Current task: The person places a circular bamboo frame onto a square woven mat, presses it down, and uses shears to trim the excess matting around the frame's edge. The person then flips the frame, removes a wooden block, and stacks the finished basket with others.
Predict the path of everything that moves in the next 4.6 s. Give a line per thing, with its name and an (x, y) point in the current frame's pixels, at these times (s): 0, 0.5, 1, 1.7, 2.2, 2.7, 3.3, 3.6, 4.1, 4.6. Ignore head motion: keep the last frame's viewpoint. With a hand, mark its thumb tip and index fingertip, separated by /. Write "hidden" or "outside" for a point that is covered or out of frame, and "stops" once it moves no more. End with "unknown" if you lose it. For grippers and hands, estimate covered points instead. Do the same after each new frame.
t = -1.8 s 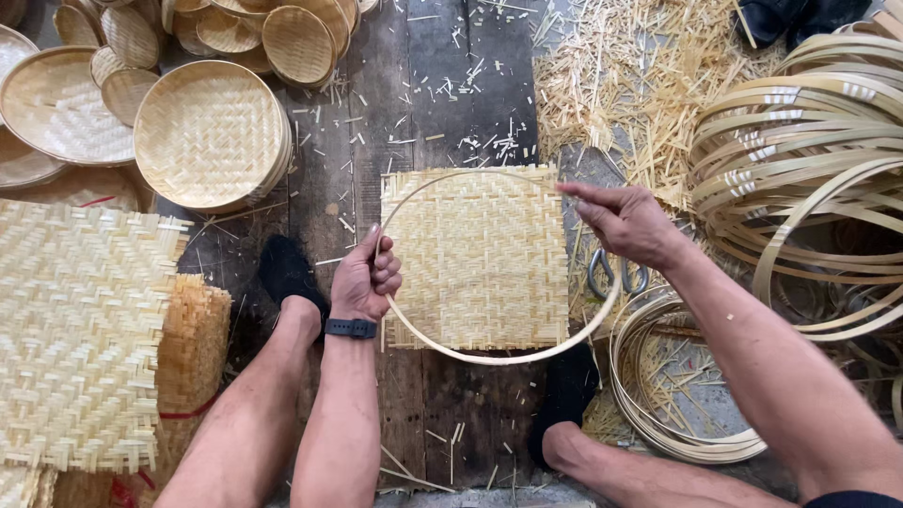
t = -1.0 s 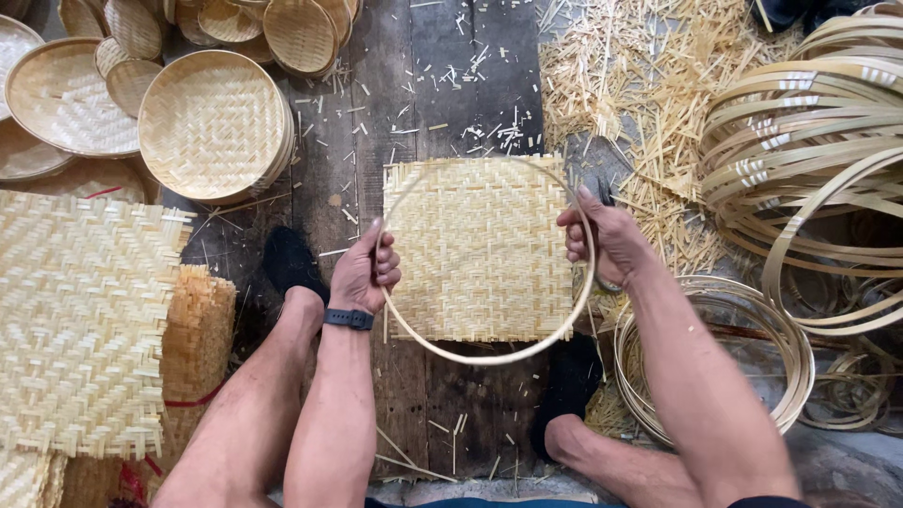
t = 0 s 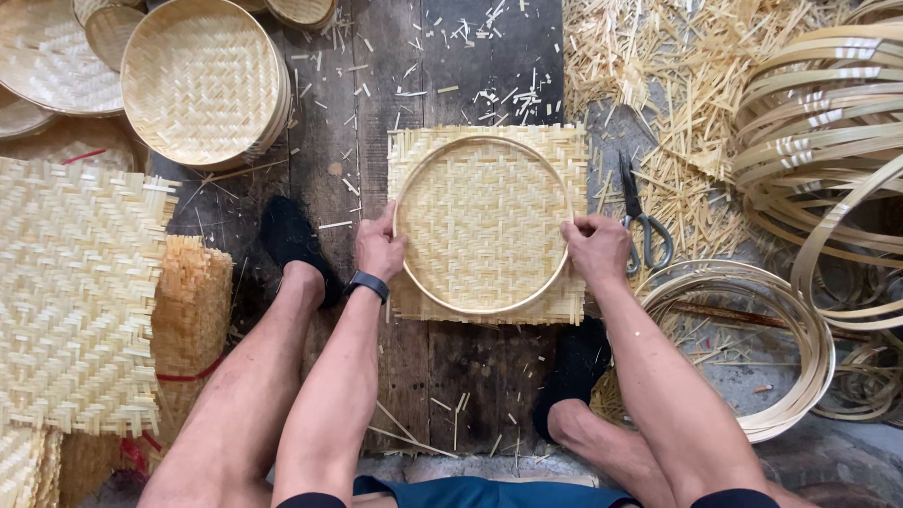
circular bamboo hoop: (483, 224) (486, 228) (487, 228) (486, 230) (493, 223) (494, 233) (487, 236) stops
left hand: (402, 239)/(392, 201) (406, 239)/(395, 219) (406, 238)/(397, 229) (406, 241)/(399, 234) (434, 177)/(417, 155) (475, 147)/(474, 139) (481, 145)/(471, 158) (480, 146)/(460, 165) (481, 148)/(471, 161) (492, 137)/(473, 166)
right hand: (568, 228)/(572, 228) (570, 232)/(577, 227) (568, 230)/(577, 225) (567, 229)/(579, 225) (449, 303)/(458, 243) (448, 307)/(450, 257) (497, 141)/(494, 146) (522, 152)/(522, 148) (533, 159)/(542, 192) (548, 160)/(538, 190)

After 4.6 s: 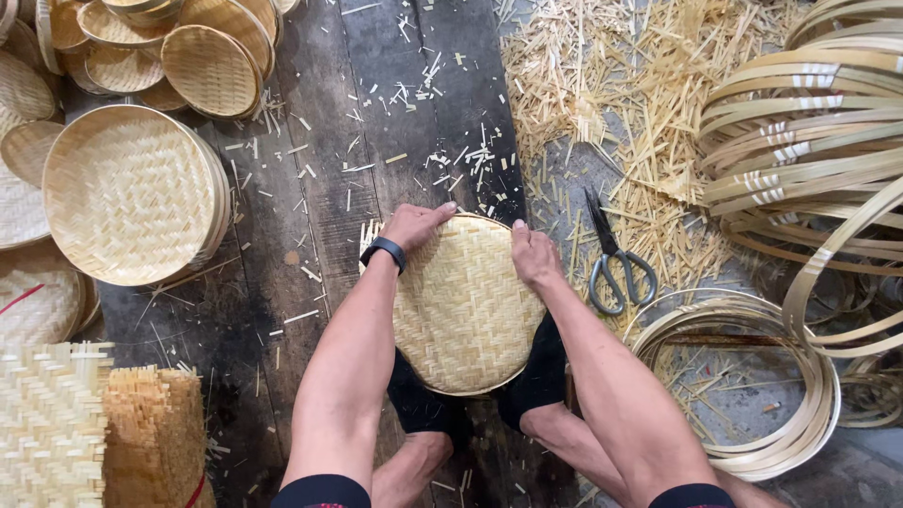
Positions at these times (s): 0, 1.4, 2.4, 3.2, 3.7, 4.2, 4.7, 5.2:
circular bamboo hoop: (464, 303) (453, 271) (493, 324) (501, 329) (499, 335) (482, 334) (493, 333) (490, 322)
woven bamboo mat (basket body): (464, 303) (453, 271) (494, 339) (501, 329) (499, 335) (482, 334) (493, 333) (490, 322)
round wooden block: hidden hidden (490, 300) (502, 328) (500, 333) (486, 333) (495, 333) (492, 322)
metal shears: (612, 255) (612, 255) (612, 255) (612, 255) (612, 255) (612, 255) (617, 273) (578, 296)
left hand: (455, 205)/(441, 233) (357, 280)/(355, 282) (335, 303)/(377, 272) (475, 351)/(444, 308) (472, 345)/(465, 306) (461, 342)/(451, 303) (532, 302)/(461, 277) (543, 328)/(499, 280)
right hand: (520, 220)/(515, 246) (594, 302)/(612, 291) (638, 273)/(585, 270) (511, 325)/(493, 282) (613, 295)/(609, 291) (678, 306)/(679, 311) (620, 313)/(619, 308) (581, 308)/(600, 303)

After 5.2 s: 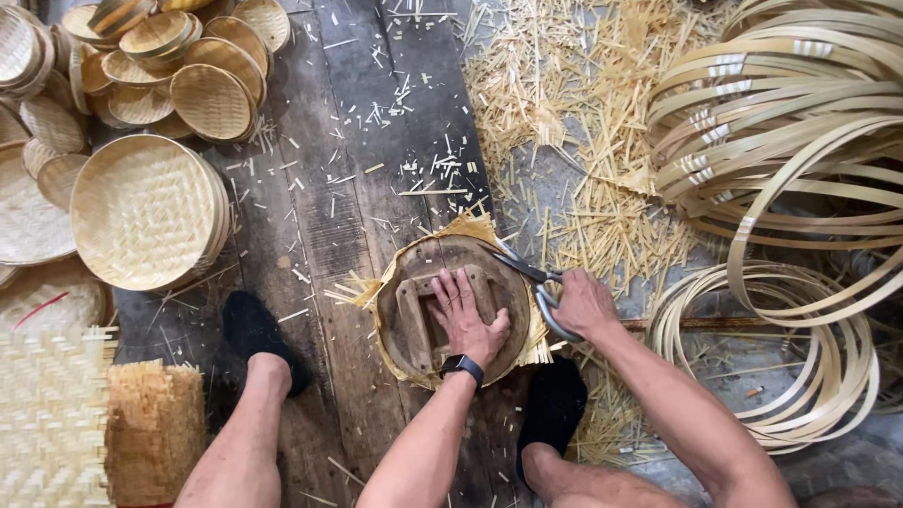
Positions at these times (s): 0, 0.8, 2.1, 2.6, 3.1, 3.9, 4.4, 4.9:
circular bamboo hoop: (454, 309) (450, 314) (440, 319) (445, 323) (445, 320) (437, 319) stops
woven bamboo mat (basket body): (454, 309) (450, 314) (440, 319) (445, 323) (445, 320) (437, 319) stops
round wooden block: (454, 309) (450, 314) (440, 317) (445, 320) (445, 319) (435, 318) stops
left hand: (505, 313)/(457, 269) (489, 346)/(474, 282) (495, 329)/(444, 292) (494, 353)/(456, 299) (478, 370)/(463, 304) (490, 323)/(435, 280) (482, 341)/(453, 286) (475, 360)/(469, 299)
right hand: (548, 295)/(568, 290) (533, 282)/(557, 265) (563, 282)/(565, 275) (574, 275)/(570, 270) (542, 276)/(563, 274) (565, 273)/(563, 280) (553, 274)/(560, 279) (549, 280)/(567, 284)

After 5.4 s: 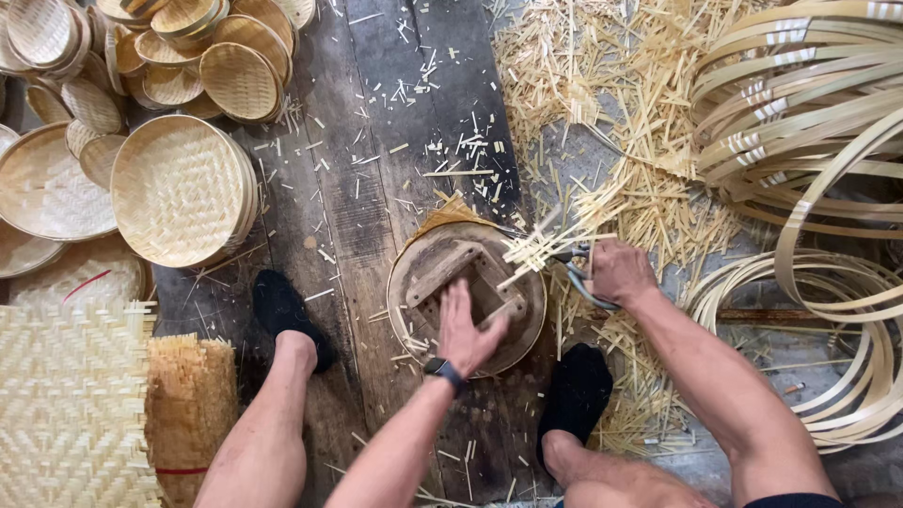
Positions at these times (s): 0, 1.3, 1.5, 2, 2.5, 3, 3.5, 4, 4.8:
circular bamboo hoop: (467, 299) (472, 303) (477, 304) (475, 308) (480, 306) (485, 307) (484, 303) (478, 310) (491, 279)
woven bamboo mat (basket body): (467, 299) (472, 303) (477, 304) (475, 308) (480, 306) (485, 307) (484, 303) (478, 310) (491, 279)
round wooden block: (467, 298) (472, 301) (477, 302) (475, 306) (480, 305) (487, 309) (482, 306) (478, 313) (492, 280)
metal shears: (571, 261) (560, 258) (578, 265) (569, 264) (612, 234) (640, 239) stops
left hand: (505, 311)/(456, 274) (520, 353)/(494, 289) (510, 361)/(501, 295) (492, 374)/(500, 308) (505, 346)/(503, 315) (506, 224)/(497, 224) (451, 205)/(442, 228) (413, 269)/(406, 271) (461, 349)/(457, 348)
right hand: (573, 271)/(605, 269) (579, 257)/(591, 265) (595, 272)/(607, 269) (577, 281)/(613, 288) (633, 240)/(639, 248) (551, 287)/(556, 289) (553, 295)/(559, 298) (548, 312)/(552, 311) (559, 308)/(563, 308)

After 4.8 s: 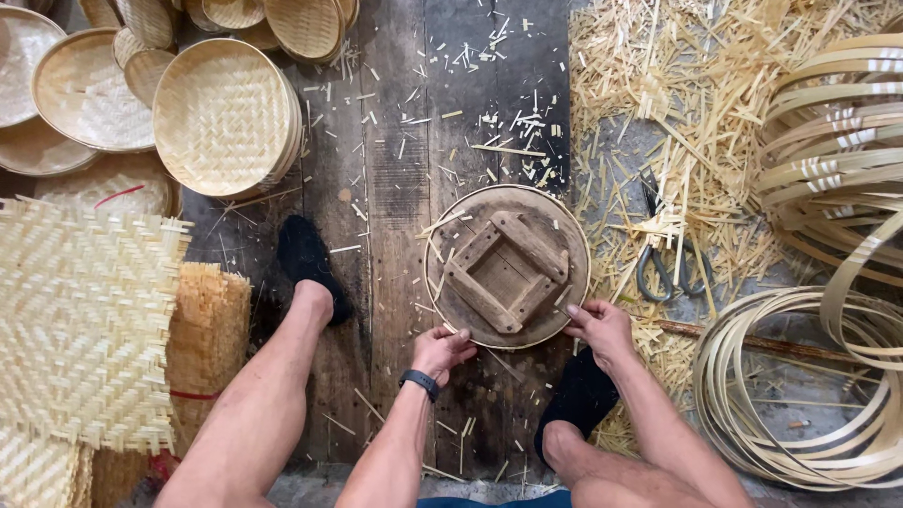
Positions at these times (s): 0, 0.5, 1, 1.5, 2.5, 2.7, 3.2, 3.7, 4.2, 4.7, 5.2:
circular bamboo hoop: (506, 267) (499, 272) (547, 243) (420, 220) (502, 212) (350, 133) (194, 138) (202, 142) (198, 134) stops
woven bamboo mat (basket body): (506, 267) (499, 272) (541, 231) (420, 220) (502, 212) (350, 133) (194, 138) (202, 142) (198, 134) stops
round wooden block: (506, 268) (500, 273) (571, 273) (539, 287) (431, 283) stops
square woven bamboo mat: (78, 327) (78, 327) (78, 327) (78, 327) (78, 327) (78, 327) (78, 327) (78, 327) (78, 327) (43, 226) (474, 275)
left hand: (465, 330)/(460, 329) (461, 318)/(441, 311) (496, 295)/(484, 249) (320, 184)/(341, 200) (478, 311)/(488, 287) (353, 234)/(363, 221) (250, 201)/(254, 178) (262, 208)/(251, 182) (205, 311)/(156, 270) (281, 301)/(245, 263) (486, 369)/(493, 340)
right hand: (570, 306)/(573, 307) (558, 295)/(576, 274) (623, 250)/(579, 232) (602, 280)/(552, 278) (554, 342)/(559, 352) (552, 346)/(561, 358) (554, 354)/(561, 361) (553, 355)/(562, 362) (551, 348)/(561, 357) (561, 344)/(564, 349) (564, 293)/(570, 281)

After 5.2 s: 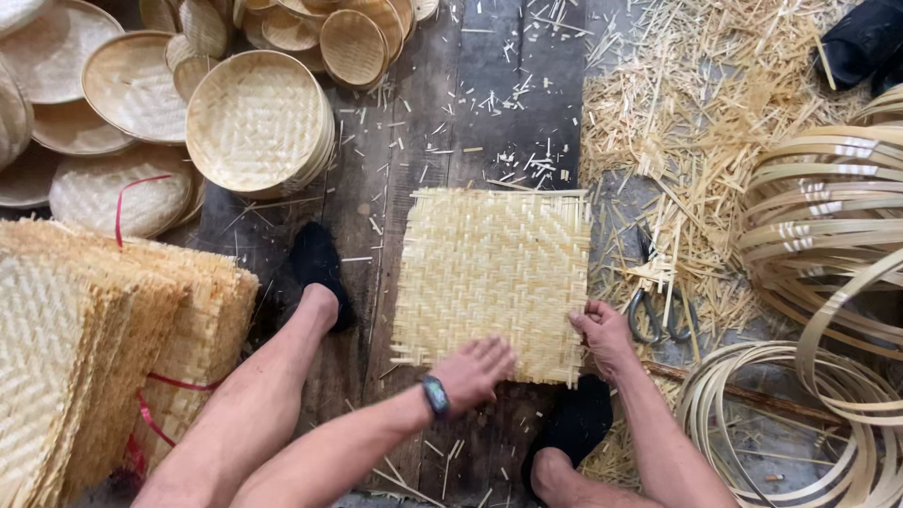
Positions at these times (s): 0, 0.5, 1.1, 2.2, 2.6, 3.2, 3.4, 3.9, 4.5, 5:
square woven bamboo mat: (492, 285) (492, 281) (492, 281) (492, 281) (492, 281) (525, 290) (517, 286) (529, 298) (492, 284) (485, 279)
left hand: (498, 371)/(507, 344) (242, 187)/(227, 195) (216, 172)/(215, 171) (223, 153)/(177, 140) (423, 265)/(377, 239) (503, 342)/(504, 346) (499, 335)/(495, 331) (501, 350)/(501, 350) (423, 286)/(409, 278) (481, 327)/(463, 266)
right hand: (571, 312)/(574, 304) (481, 226)/(483, 220) (326, 101)/(329, 94) (388, 141)/(389, 122) (532, 321)/(538, 289) (493, 333)/(495, 291) (494, 334)/(497, 293) (497, 337)/(501, 304) (492, 333)/(492, 286) (712, 300)/(770, 298)

